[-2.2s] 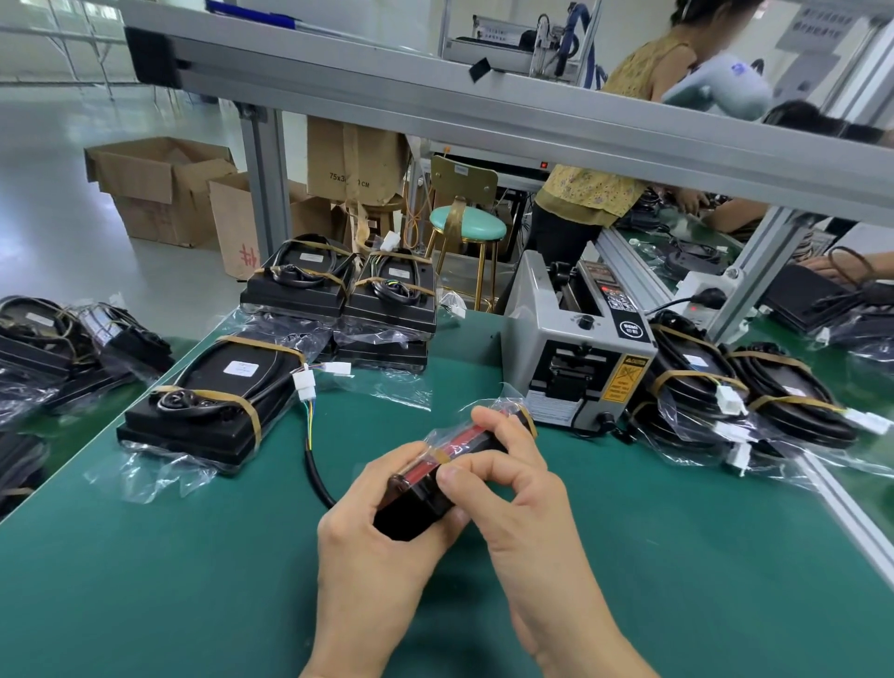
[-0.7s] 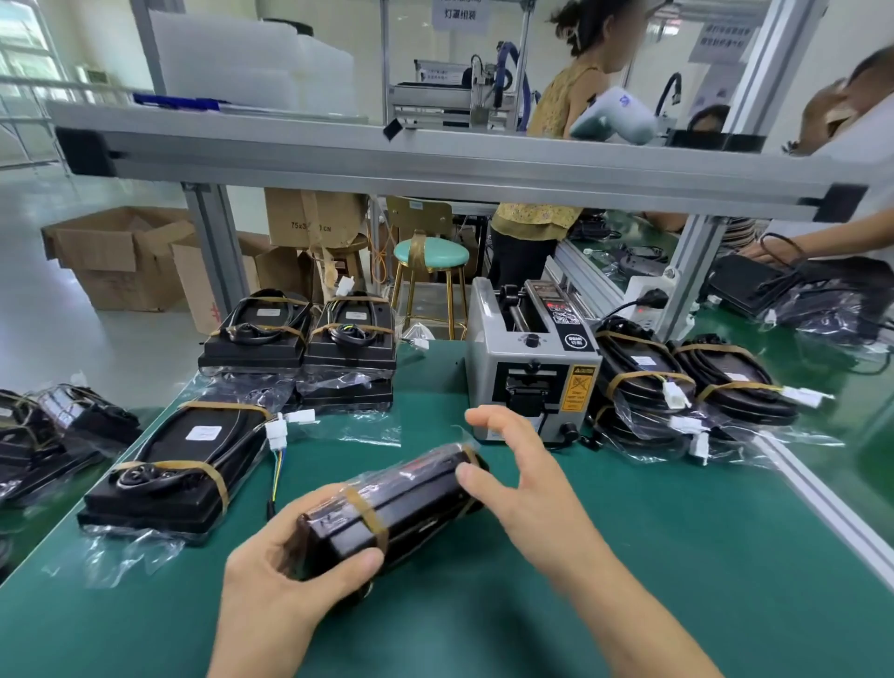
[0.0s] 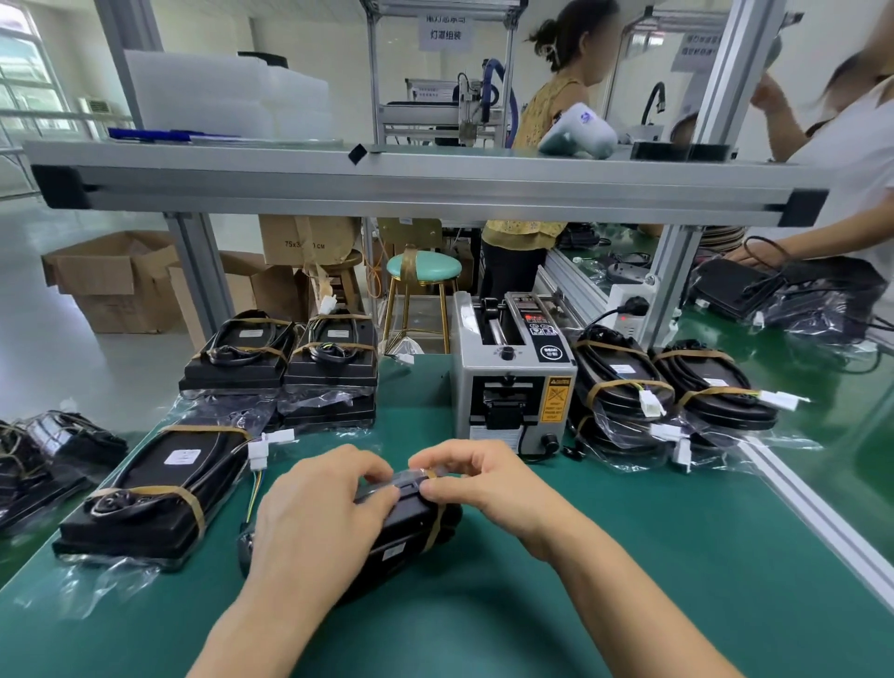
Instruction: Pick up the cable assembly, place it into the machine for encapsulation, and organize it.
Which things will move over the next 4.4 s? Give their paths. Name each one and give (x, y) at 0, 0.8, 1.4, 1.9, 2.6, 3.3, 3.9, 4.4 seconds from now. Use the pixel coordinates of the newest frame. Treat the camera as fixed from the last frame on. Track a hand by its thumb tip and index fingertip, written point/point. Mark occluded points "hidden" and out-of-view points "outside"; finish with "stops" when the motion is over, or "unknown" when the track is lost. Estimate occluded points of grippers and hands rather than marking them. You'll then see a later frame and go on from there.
black rubber-banded tail light with cable: (384, 531) (403, 528) (391, 513) (387, 514) (395, 518) stops
left hand: (399, 474)/(401, 471) (412, 488)/(410, 473) (418, 507)/(408, 435) (415, 505)/(403, 434) (413, 520)/(400, 456) (415, 516)/(402, 448) (414, 514)/(403, 446) (413, 522)/(410, 458)
right hand: (420, 489)/(406, 472) (406, 473)/(415, 474) (522, 403)/(519, 402) (512, 391)/(520, 397) (419, 489)/(409, 497) (420, 491)/(413, 508) (418, 492)/(411, 515) (423, 480)/(447, 458)

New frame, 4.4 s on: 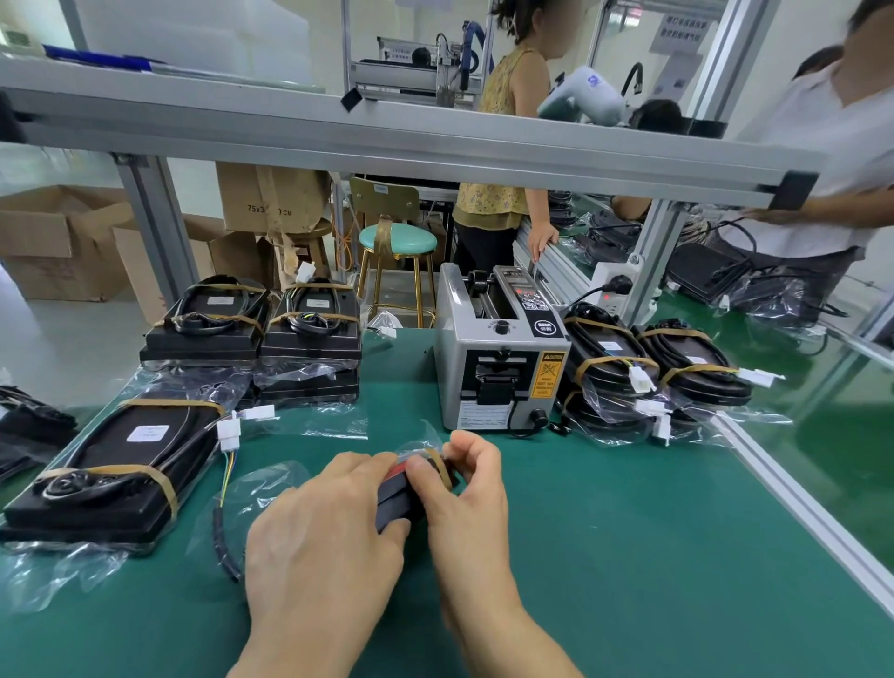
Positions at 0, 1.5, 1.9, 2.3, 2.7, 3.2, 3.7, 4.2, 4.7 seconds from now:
black rubber-banded tail light with cable: (397, 496) (405, 478) (308, 458) (275, 474) (271, 467) (268, 474) stops
black rubber-banded tail light with cable: (606, 352) (606, 352) (606, 352) (606, 352) (606, 352) (606, 352) (605, 352) (648, 363) (651, 587)
left hand: (414, 499)/(409, 434) (347, 570)/(366, 510) (249, 485)/(280, 481) (212, 468)/(226, 494) (237, 519)/(207, 518) (392, 567)/(369, 501) (409, 572)/(442, 523) (427, 575)/(445, 511) (576, 478)/(569, 406)
right hand: (421, 456)/(445, 434) (458, 416)/(452, 334) (377, 420)/(395, 388) (438, 567)/(436, 533) (404, 464)/(376, 456) (561, 387)/(553, 344) (610, 410)/(617, 348) (681, 403)/(682, 357) (771, 635)/(692, 555)

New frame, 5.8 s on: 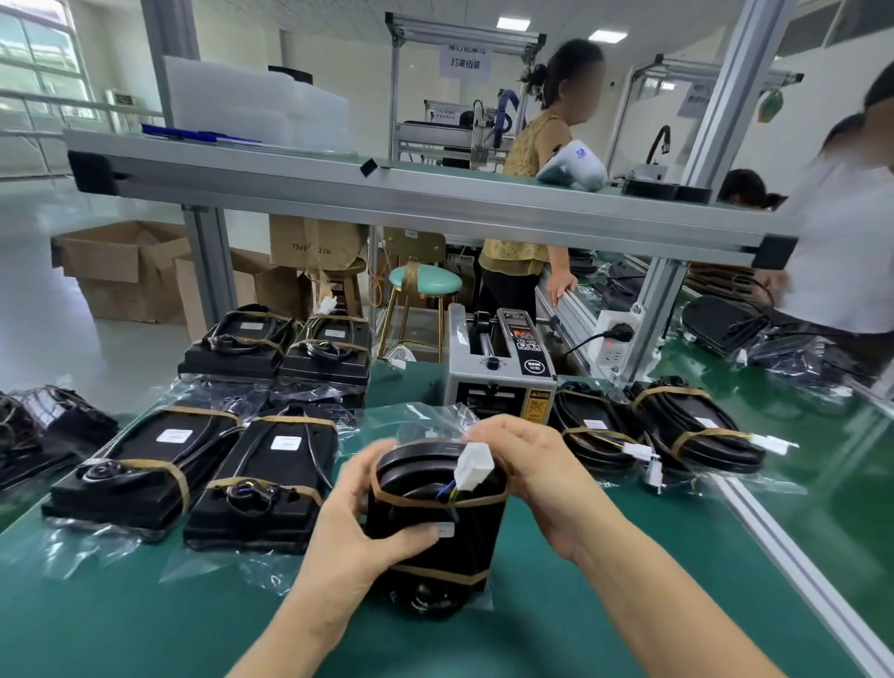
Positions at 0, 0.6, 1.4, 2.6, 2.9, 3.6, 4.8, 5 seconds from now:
black rubber-banded tail light with cable: (436, 523) (443, 514) (401, 496) (422, 497) (423, 498) (423, 504) (429, 507) (428, 509)
left hand: (443, 542)/(403, 434) (469, 554)/(452, 434) (434, 530)/(399, 462) (451, 509)/(408, 462) (451, 503)/(410, 459) (450, 501)/(407, 461) (452, 505)/(413, 465) (453, 501)/(413, 465)
right hand: (462, 440)/(459, 448) (458, 445)/(456, 434) (493, 406)/(492, 407) (452, 466)/(450, 475) (451, 471)/(452, 481) (453, 474)/(449, 493) (454, 482)/(450, 499) (457, 484)/(452, 494)

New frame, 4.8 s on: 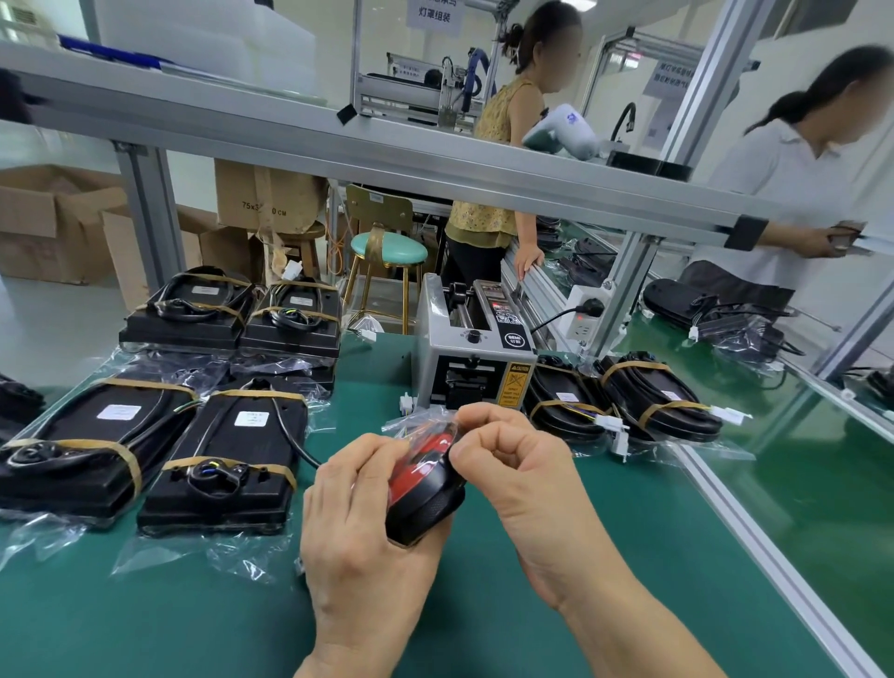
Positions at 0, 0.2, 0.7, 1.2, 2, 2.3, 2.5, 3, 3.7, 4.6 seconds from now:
black rubber-banded tail light with cable: (420, 485) (420, 487) (413, 484) (415, 486) (394, 489) (380, 509) (379, 515) (379, 518) (388, 487) (389, 482)
left hand: (444, 482)/(402, 442) (445, 478)/(402, 443) (436, 481)/(393, 440) (446, 488)/(400, 443) (383, 526)/(347, 416) (365, 502)/(354, 462) (359, 498)/(353, 466) (358, 492)/(360, 458) (368, 566)/(365, 470) (376, 574)/(369, 483)
right hand: (447, 459)/(447, 478) (449, 461)/(448, 472) (445, 444)/(458, 417) (434, 455)/(443, 417) (423, 490)/(399, 434) (377, 504)/(360, 450) (371, 467)/(371, 469) (362, 441)/(371, 451) (502, 396)/(490, 402) (476, 373)/(486, 382)

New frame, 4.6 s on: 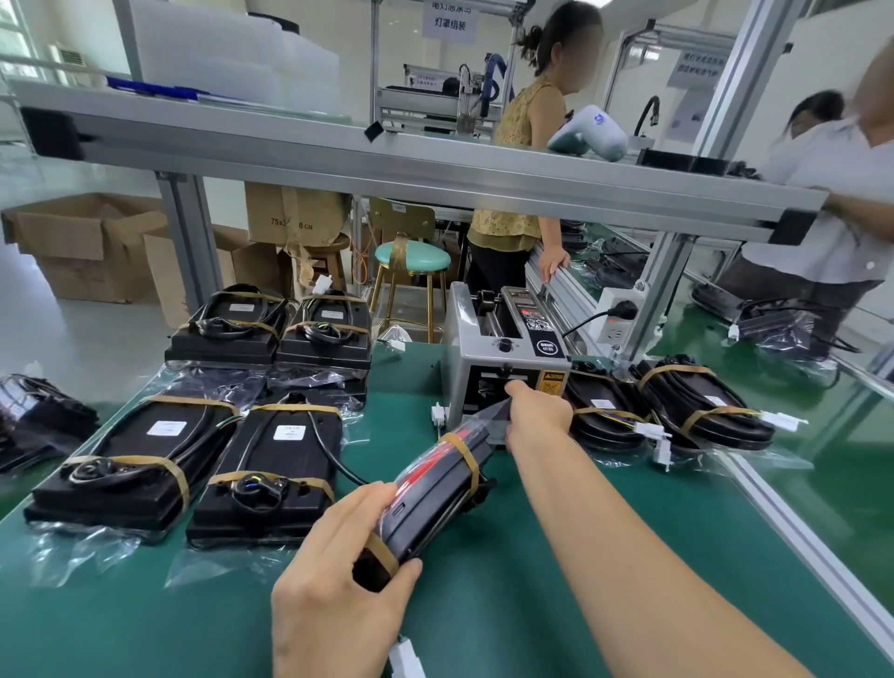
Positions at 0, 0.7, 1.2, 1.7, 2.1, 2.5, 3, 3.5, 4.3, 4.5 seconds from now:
black rubber-banded tail light with cable: (426, 496) (415, 519) (413, 519) (413, 519) (412, 513) (417, 512) (416, 516) (397, 533) (439, 509) (446, 507)
left hand: (417, 590)/(406, 498) (423, 587)/(409, 500) (425, 587)/(407, 500) (424, 587)/(407, 502) (418, 581)/(405, 501) (415, 579)/(407, 504) (420, 582)/(405, 504) (373, 617)/(369, 521) (472, 539)/(474, 459) (471, 535)/(465, 468)
right hand: (508, 382)/(519, 391) (412, 504)/(406, 520) (409, 509)/(401, 529) (405, 510)/(400, 528) (406, 512)/(403, 521) (405, 514)/(405, 534) (406, 510)/(424, 465) (475, 474)/(479, 418) (460, 443)/(456, 452) (519, 410)/(508, 408)

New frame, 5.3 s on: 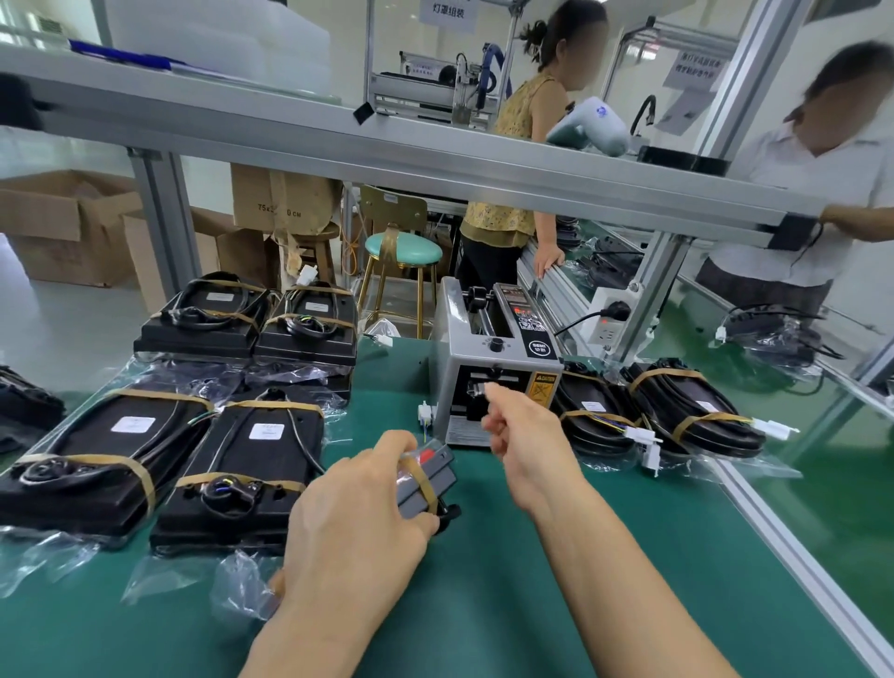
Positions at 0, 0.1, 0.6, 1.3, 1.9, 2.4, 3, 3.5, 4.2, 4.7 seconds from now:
black rubber-banded tail light with cable: (416, 486) (422, 486) (428, 497) (429, 496) (427, 496) (392, 522) (398, 494) (377, 474) (407, 483) (408, 473)
left hand: (445, 495)/(418, 430) (448, 494)/(424, 427) (448, 499)/(427, 430) (446, 500)/(428, 434) (449, 500)/(432, 438) (420, 541)/(407, 440) (410, 610)/(373, 408) (423, 513)/(373, 449) (430, 521)/(396, 453) (436, 503)/(398, 447)
right hand: (481, 389)/(481, 400) (462, 423)/(456, 434) (449, 464)/(454, 485) (451, 466)/(452, 489) (444, 457)/(463, 438) (435, 538)/(446, 431) (440, 504)/(427, 436) (489, 440)/(478, 399) (491, 388)/(500, 395) (455, 412)/(445, 418)

